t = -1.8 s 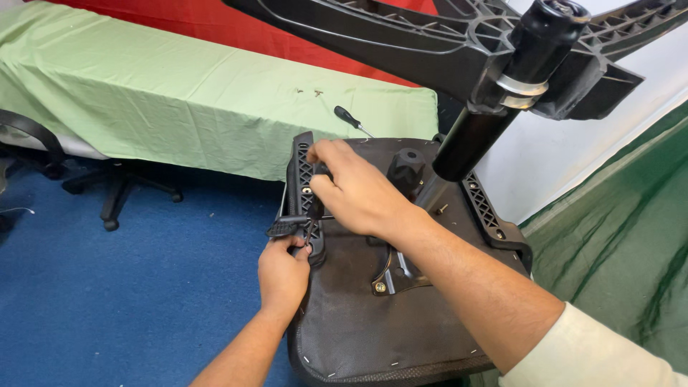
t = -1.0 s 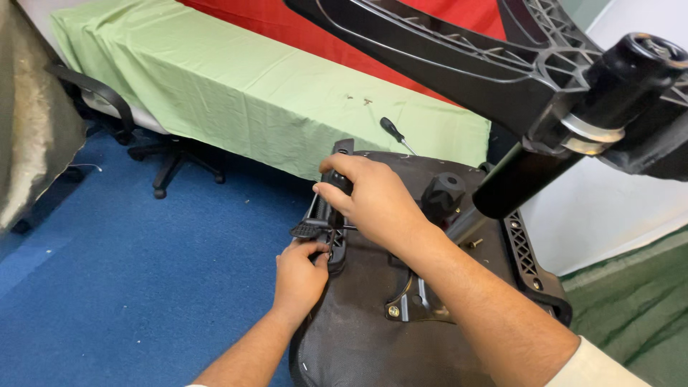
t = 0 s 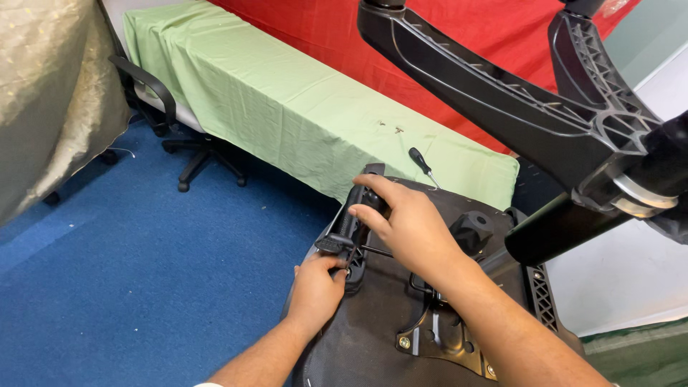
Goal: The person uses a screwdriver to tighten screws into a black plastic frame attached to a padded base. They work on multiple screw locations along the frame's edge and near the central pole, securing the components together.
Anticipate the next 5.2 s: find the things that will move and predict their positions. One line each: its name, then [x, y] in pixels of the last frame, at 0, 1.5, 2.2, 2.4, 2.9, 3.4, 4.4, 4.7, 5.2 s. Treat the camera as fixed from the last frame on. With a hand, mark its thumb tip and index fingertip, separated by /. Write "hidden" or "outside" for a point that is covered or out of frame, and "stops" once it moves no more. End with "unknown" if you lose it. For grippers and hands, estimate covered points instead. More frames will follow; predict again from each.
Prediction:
left hand: [345, 272]/[345, 264] [347, 271]/[346, 264] [346, 274]/[344, 269] [359, 278]/[344, 266] [381, 262]/[350, 249] [370, 240]/[357, 225] [371, 243]/[363, 226] stops
right hand: [356, 213]/[362, 187] [360, 207]/[351, 181] [356, 204]/[366, 196] [356, 204]/[379, 206] [354, 202]/[378, 213] [353, 219]/[357, 171] [361, 225]/[366, 194] [364, 221]/[363, 176] [361, 218]/[384, 202]

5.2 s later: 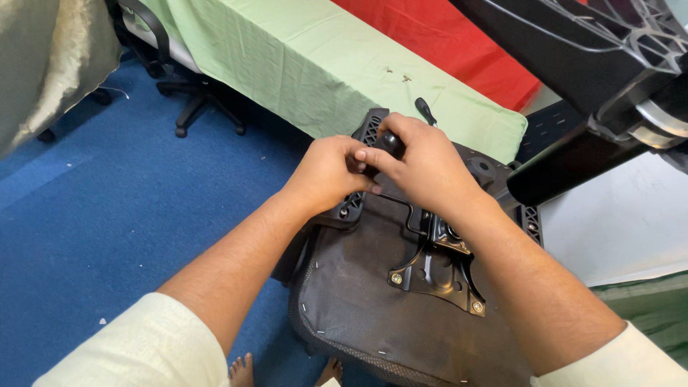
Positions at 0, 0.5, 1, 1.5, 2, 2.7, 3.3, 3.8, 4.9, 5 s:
black-handled screwdriver: [376, 161] [373, 163] [353, 158] [353, 156] [362, 165] [374, 162] [385, 159] [377, 162] [365, 169] [361, 165]
left hand: [373, 189]/[365, 165] [372, 191]/[372, 162] [355, 181]/[360, 155] [354, 185]/[358, 160] [366, 191]/[359, 166] [374, 188]/[370, 165] [387, 183]/[378, 163] [385, 184]/[374, 165] [364, 196]/[357, 172] [363, 192]/[361, 171]
right hand: [361, 156]/[385, 141] [365, 148]/[374, 132] [351, 154]/[353, 123] [344, 141]/[349, 103] [346, 149]/[365, 142] [365, 149]/[377, 115] [382, 145]/[388, 115] [373, 152]/[391, 140] [355, 150]/[377, 144] [351, 153]/[372, 146]

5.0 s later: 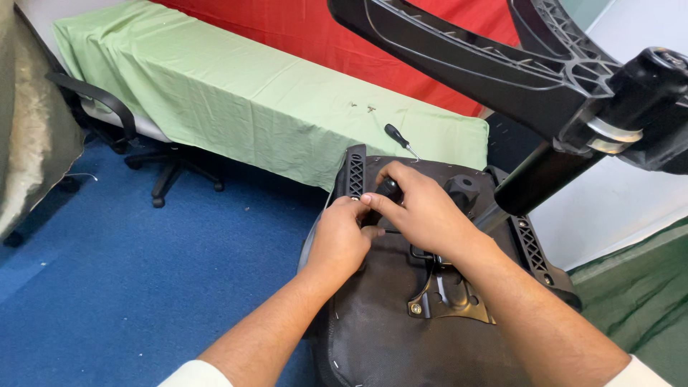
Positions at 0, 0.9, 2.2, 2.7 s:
left hand: [383, 231]/[376, 211] [369, 224]/[369, 202] stops
right hand: [367, 201]/[383, 188] [368, 198]/[363, 163] [366, 200]/[371, 173] [369, 202]/[367, 172]

